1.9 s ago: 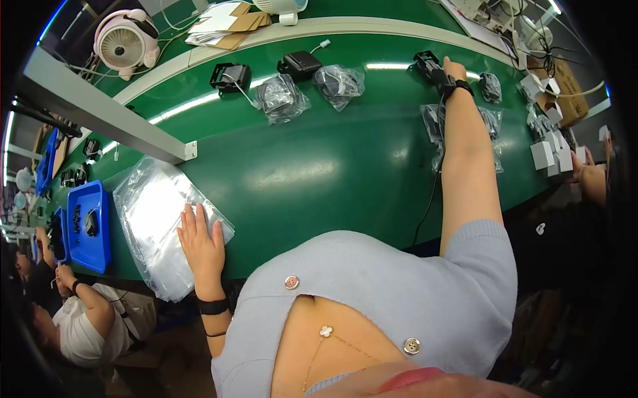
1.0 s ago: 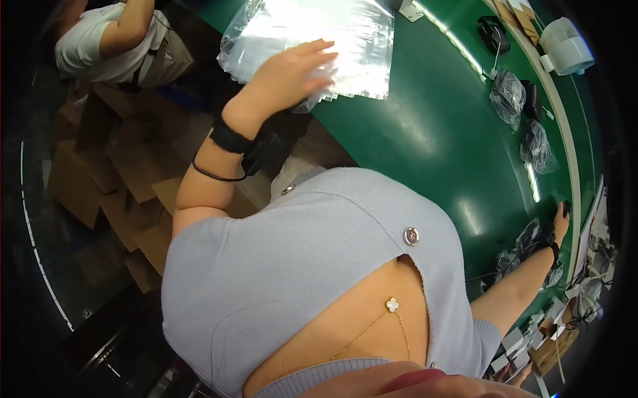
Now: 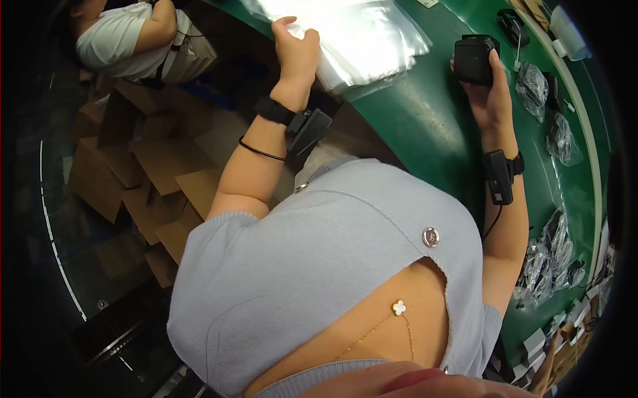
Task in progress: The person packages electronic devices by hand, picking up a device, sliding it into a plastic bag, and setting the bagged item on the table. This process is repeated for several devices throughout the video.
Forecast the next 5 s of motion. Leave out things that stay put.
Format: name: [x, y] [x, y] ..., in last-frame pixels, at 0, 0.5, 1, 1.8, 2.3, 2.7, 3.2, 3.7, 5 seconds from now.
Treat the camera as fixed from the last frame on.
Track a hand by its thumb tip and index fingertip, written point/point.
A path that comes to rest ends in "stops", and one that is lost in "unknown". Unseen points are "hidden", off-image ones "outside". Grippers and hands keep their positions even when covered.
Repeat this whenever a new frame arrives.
black electronic device with cable: [475, 60] [507, 94] [509, 101] [466, 102] [489, 93] [495, 95] [482, 83] [492, 79] [453, 100]
clear plastic bag: hidden [371, 28] [389, 31] [450, 72] [481, 73] [484, 72] [484, 98] [497, 102] [483, 120]
left hand: [323, 19]/[302, 15] [418, 31]/[406, 11] [441, 19]/[433, 16] [483, 69]/[489, 69] [495, 100]/[507, 103] [500, 81]/[513, 79] [508, 130]/[514, 127] [479, 52]/[471, 50] [477, 83]/[476, 70]
right hand: [498, 52]/[476, 43] [533, 88]/[507, 71] [543, 89]/[517, 69] [491, 90]/[493, 70] [524, 84]/[509, 68] [513, 87]/[513, 73] [489, 87]/[512, 76] [508, 87]/[528, 77] [535, 144]/[532, 148]

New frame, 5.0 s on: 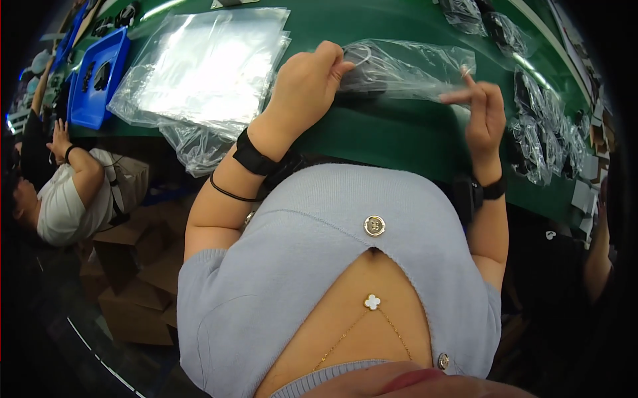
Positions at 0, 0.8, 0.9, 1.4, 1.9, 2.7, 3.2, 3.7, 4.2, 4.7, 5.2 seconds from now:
black electronic device with cable: [359, 72] [361, 90] [368, 101] outside outside outside hidden hidden hidden hidden hidden
black electronic device with cable: outside outside outside outside [486, 1] [328, 7] [327, 10] [310, 7] [353, 60] [393, 78] [386, 53]
clear plastic bag: [401, 70] [389, 76] [387, 86] outside outside outside hidden hidden hidden hidden hidden
left hand: [349, 75]/[339, 61] [429, 111]/[430, 76] [454, 115]/[466, 82] outside outside outside [278, 14]/outside [271, 8]/outside [302, 74]/[300, 31] [240, 69]/[240, 54] [234, 59]/[233, 59]
right hand: [464, 90]/[463, 95] [502, 52]/[501, 55] [482, 43]/[479, 47] outside outside [363, 10]/[342, 7] [322, 66]/[321, 53] [298, 77]/[290, 61] [304, 43]/[298, 30] [350, 67]/[332, 62] [371, 33]/[346, 39]

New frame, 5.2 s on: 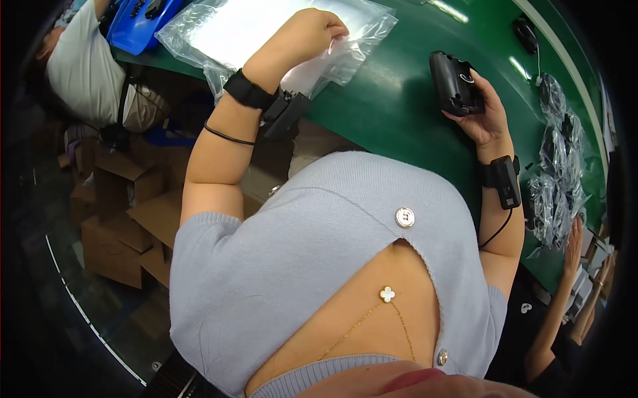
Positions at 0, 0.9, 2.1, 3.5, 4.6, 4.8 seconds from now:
black electronic device with cable: [456, 85] [448, 74] [475, 60] [469, 80] [476, 117] [478, 118]
clear plastic bag: [334, 35] [413, 42] [478, 68] [485, 111] [484, 124] [491, 126]
left hand: [341, 32]/[338, 32] [440, 90]/[442, 87] [492, 155]/[502, 157] [438, 79]/[445, 67] [469, 123]/[497, 90] [478, 146]/[506, 98]
right hand: [477, 73]/[453, 66] [466, 64]/[453, 57] [494, 75]/[480, 63] [519, 172]/[535, 160] [511, 128]/[515, 135] [522, 125]/[519, 130]

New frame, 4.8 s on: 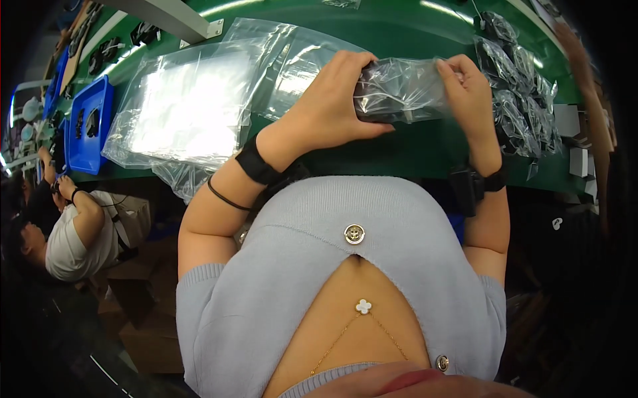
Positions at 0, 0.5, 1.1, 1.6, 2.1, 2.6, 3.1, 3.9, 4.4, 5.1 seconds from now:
black electronic device with cable: [384, 92] [348, 18] outside stops
black electronic device with cable: outside outside outside outside outside outside [269, 68] [274, 46] [283, 58] [319, 46]
clear plastic bag: [401, 91] [355, 17] outside stops
clear plastic bag: [297, 72] [297, 72] [310, 51] [277, 67] [272, 88] [295, 67] [279, 67] [302, 42] [304, 61] [367, 58]
left hand: [386, 128]/[383, 59] [390, 45]/outside [315, 83]/[297, 40] [284, 104]/[269, 71] [290, 121]/[284, 110] [324, 80]/[321, 77] [282, 58]/[285, 57] [327, 87]/[328, 81] [336, 82]/[334, 71] [303, 56]/[292, 50]
right hand: [433, 68]/[436, 74] [385, 30]/[380, 15] outside outside outside unknown

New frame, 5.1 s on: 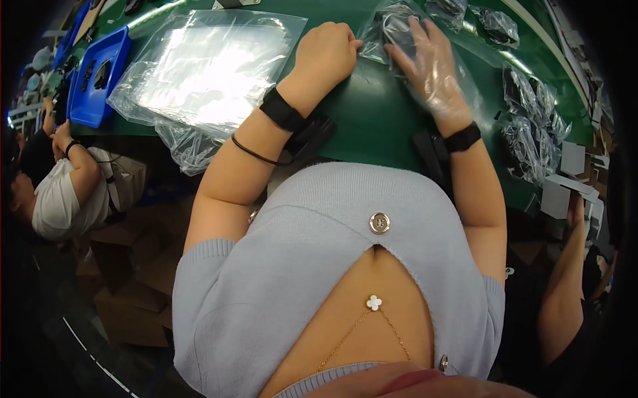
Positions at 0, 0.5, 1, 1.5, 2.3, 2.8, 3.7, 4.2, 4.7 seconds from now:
black electronic device with cable: [398, 30] [396, 40] [393, 46] [386, 54] [385, 88] [418, 91] outside outside outside
clear plastic bag: [417, 58] [420, 58] [416, 65] [402, 70] [407, 92] [418, 90] outside outside outside
left hand: [351, 40]/[340, 32] [353, 57]/[341, 46] [340, 62]/[328, 53] [334, 95]/[336, 86] [390, 82]/[379, 40] [406, 89]/[406, 64] [303, 49]/[285, 15] [261, 64]/[239, 35] [244, 70]/[224, 46]
right hand: [393, 48]/[411, 14] [460, 114]/[456, 94] [461, 118]/[461, 116] [438, 131]/[446, 114] [449, 78]/[456, 86] [433, 38]/[432, 37] outside outside outside

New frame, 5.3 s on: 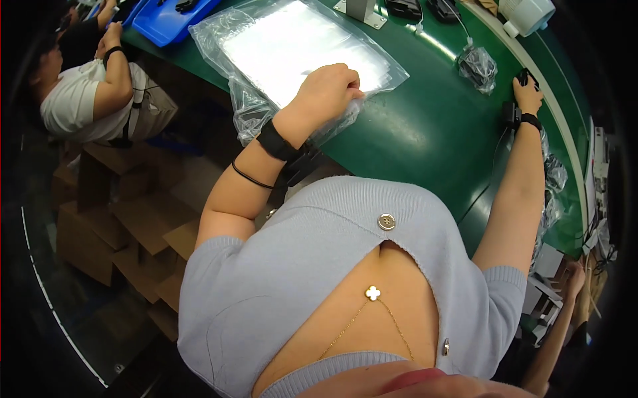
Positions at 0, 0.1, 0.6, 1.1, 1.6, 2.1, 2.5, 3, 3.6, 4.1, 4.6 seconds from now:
black electronic device with cable: [525, 81] [533, 88] [470, 134] [461, 160] [476, 144] [467, 137] [435, 137] [449, 126] [464, 107] [459, 99] [480, 112]
clear plastic bag: [324, 58] [328, 57] [318, 82] [339, 105] [361, 89] [357, 85] [387, 83] [444, 83] [463, 103] [463, 110] [485, 133]
left hand: [358, 93]/[352, 87] [361, 91]/[354, 87] [383, 124]/[371, 111] [407, 135]/[393, 129] [415, 123]/[405, 121] [416, 120]/[411, 118] [427, 82]/[428, 82] [438, 104]/[451, 102] [473, 144]/[483, 147] [475, 151]/[481, 150] [468, 94]/[461, 83]
right hand: [515, 76]/[530, 76] [527, 83]/[536, 84] [496, 135]/[467, 101] [480, 149]/[455, 129] [492, 137]/[468, 116] [483, 133]/[457, 105] [425, 142]/[436, 98] [445, 120]/[457, 87] [453, 114]/[456, 100] [466, 102]/[461, 88] [464, 122]/[485, 99]

